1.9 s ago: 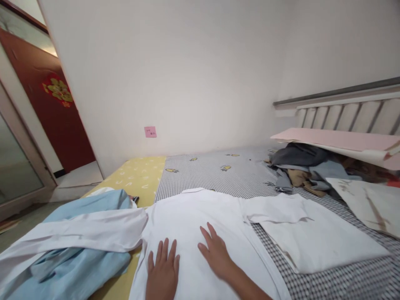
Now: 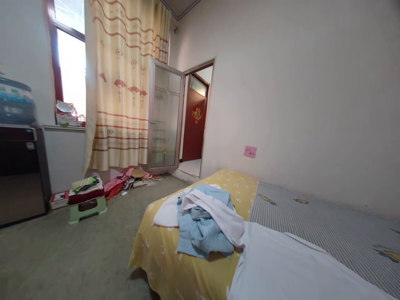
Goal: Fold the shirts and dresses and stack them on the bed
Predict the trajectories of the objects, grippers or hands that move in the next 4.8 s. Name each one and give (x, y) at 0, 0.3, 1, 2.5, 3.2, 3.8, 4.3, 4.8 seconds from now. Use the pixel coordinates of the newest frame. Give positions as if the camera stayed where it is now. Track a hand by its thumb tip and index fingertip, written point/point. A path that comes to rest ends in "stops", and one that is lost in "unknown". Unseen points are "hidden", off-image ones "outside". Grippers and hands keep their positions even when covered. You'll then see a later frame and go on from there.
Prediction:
white long-sleeved shirt: (291, 271) (288, 266) outside outside outside outside outside outside

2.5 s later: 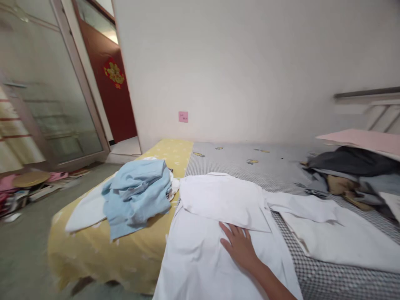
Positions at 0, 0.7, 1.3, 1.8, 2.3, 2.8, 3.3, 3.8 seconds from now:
white long-sleeved shirt: (224, 242) (220, 228) (228, 219) (238, 224) (245, 244) (249, 252) (248, 254) (248, 257)
right hand: (223, 238)/(219, 224) (250, 216)/(246, 210) (256, 165)/(261, 166) (283, 181)/(290, 176) (234, 281)/(216, 284) outside outside outside

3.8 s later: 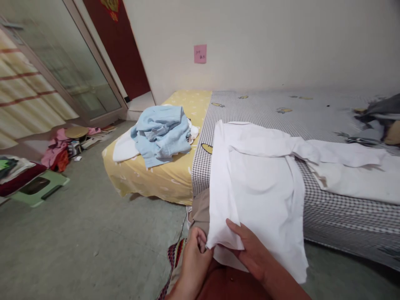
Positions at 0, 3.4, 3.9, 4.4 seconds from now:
white long-sleeved shirt: (258, 187) hidden hidden (240, 156)

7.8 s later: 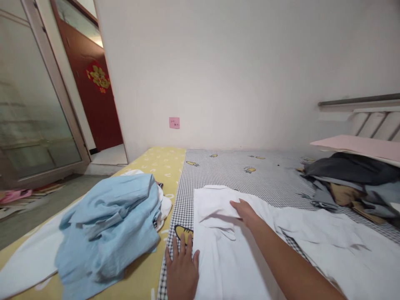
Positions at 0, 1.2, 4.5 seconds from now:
white long-sleeved shirt: (228, 254) (248, 295) outside
left hand: (192, 252)/(191, 235) (196, 253)/(190, 237) outside
right hand: (227, 199)/(229, 198) (229, 290)/(213, 265) (287, 272)/(280, 266)

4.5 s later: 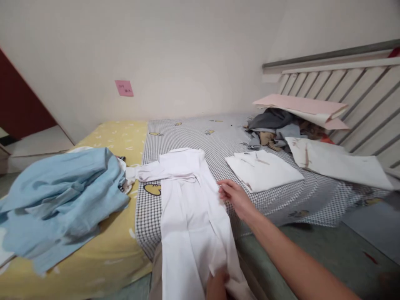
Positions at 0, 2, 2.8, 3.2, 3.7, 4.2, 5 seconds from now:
white long-sleeved shirt: (193, 215) (187, 205) (180, 186) (182, 185) (184, 188) stops
left hand: (230, 263)/(232, 270) (185, 223)/(185, 225) (141, 175)/(137, 172) (126, 172)/(122, 176) (159, 170)/(159, 161) (172, 186)/(175, 177) (173, 186)/(174, 176)
right hand: (218, 186)/(216, 186) (211, 178)/(207, 171) (202, 163)/(201, 158) (196, 166)/(194, 161) (191, 169)/(190, 163) (192, 169)/(192, 165) (183, 166)/(186, 159)

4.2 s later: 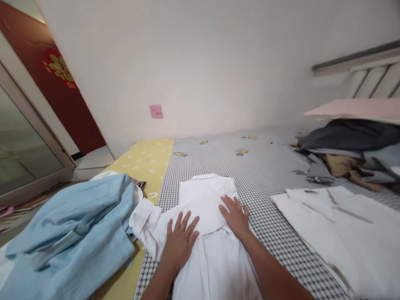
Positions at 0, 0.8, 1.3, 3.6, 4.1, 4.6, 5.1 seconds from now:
white long-sleeved shirt: (211, 242) (210, 239) (211, 242) (222, 254) (224, 253) (220, 249) (216, 244)
left hand: (194, 234)/(198, 219) (195, 233)/(197, 218) (196, 233)/(198, 218) (195, 254)/(192, 235) (198, 240)/(200, 233) (198, 241)/(203, 235) (198, 242)/(203, 234)
right hand: (222, 208)/(221, 200) (209, 200)/(214, 190) (209, 201)/(214, 190) (238, 199)/(223, 198) unknown

